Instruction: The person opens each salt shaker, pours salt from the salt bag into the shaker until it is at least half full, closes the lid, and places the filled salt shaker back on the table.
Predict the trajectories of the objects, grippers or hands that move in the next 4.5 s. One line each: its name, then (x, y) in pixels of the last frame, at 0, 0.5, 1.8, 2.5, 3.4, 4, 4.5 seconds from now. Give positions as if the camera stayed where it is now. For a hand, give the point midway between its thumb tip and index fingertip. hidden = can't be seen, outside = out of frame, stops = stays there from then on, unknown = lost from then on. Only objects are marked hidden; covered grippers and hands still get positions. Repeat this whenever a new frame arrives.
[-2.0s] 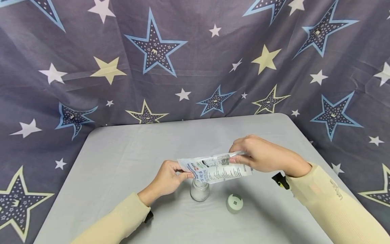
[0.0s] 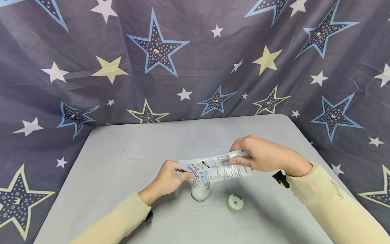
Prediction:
white printed salt bag: (216, 168) (217, 168) (217, 167) (216, 166) (220, 168) (223, 168) (225, 168)
right hand: (226, 162) (226, 162) (225, 161) (224, 160) (230, 163) (234, 166) (237, 168)

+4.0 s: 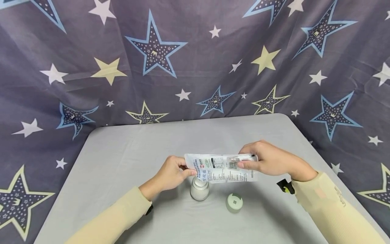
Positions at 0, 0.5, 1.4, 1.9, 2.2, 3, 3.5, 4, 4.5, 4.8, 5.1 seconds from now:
white printed salt bag: (222, 168) (223, 168) (226, 167) (224, 168) (224, 167) (223, 166) (224, 163) (225, 161) (225, 157) (226, 154) (227, 152)
left hand: (192, 171) (192, 170) (193, 168) (193, 164) (196, 161) (202, 156) (207, 151) (212, 146) (214, 140) (216, 138) (217, 136)
right hand: (233, 166) (236, 168) (237, 174) (234, 178) (232, 178) (225, 179) (223, 176) (222, 173) (221, 168) (220, 164) (220, 159)

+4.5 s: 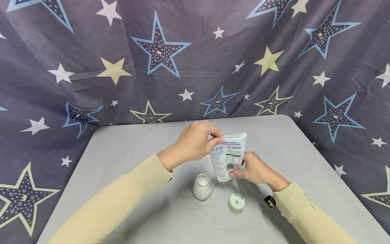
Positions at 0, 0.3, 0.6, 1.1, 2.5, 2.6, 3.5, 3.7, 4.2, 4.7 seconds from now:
left hand: (217, 140) (219, 137) (220, 136) (221, 135) (223, 134) (223, 134) (225, 136) (223, 134) (216, 131) (204, 132)
right hand: (223, 168) (223, 163) (222, 159) (223, 156) (223, 157) (223, 157) (223, 159) (223, 159) (225, 159) (227, 156)

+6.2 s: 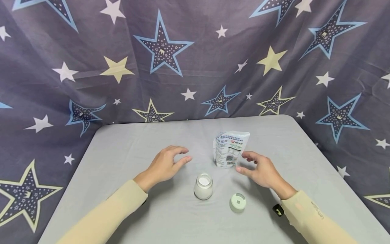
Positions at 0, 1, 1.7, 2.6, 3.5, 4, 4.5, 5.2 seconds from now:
pale green shaker lid: (238, 203) (238, 203) (238, 203) (238, 203) (238, 203) (238, 203) (238, 203) (234, 195)
left hand: (185, 154) (182, 167) (182, 171) (183, 172) (181, 175) (180, 177) (182, 180) (187, 185)
right hand: (234, 161) (234, 170) (234, 179) (237, 190) (234, 198) (232, 201) (230, 203) (228, 194)

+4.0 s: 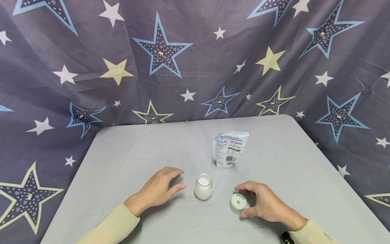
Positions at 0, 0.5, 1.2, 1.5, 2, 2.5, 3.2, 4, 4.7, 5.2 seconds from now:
pale green shaker lid: (238, 203) (238, 203) (234, 195) (233, 191) (231, 189) (229, 187) (227, 184) (223, 181) (219, 179) (218, 178)
left hand: (180, 178) (182, 181) (187, 186) (190, 187) (195, 188) (198, 189) (201, 191) stops
right hand: (232, 202) (230, 203) (228, 195) (227, 191) (225, 188) (224, 187) (221, 184) (217, 181) (214, 179) (213, 178)

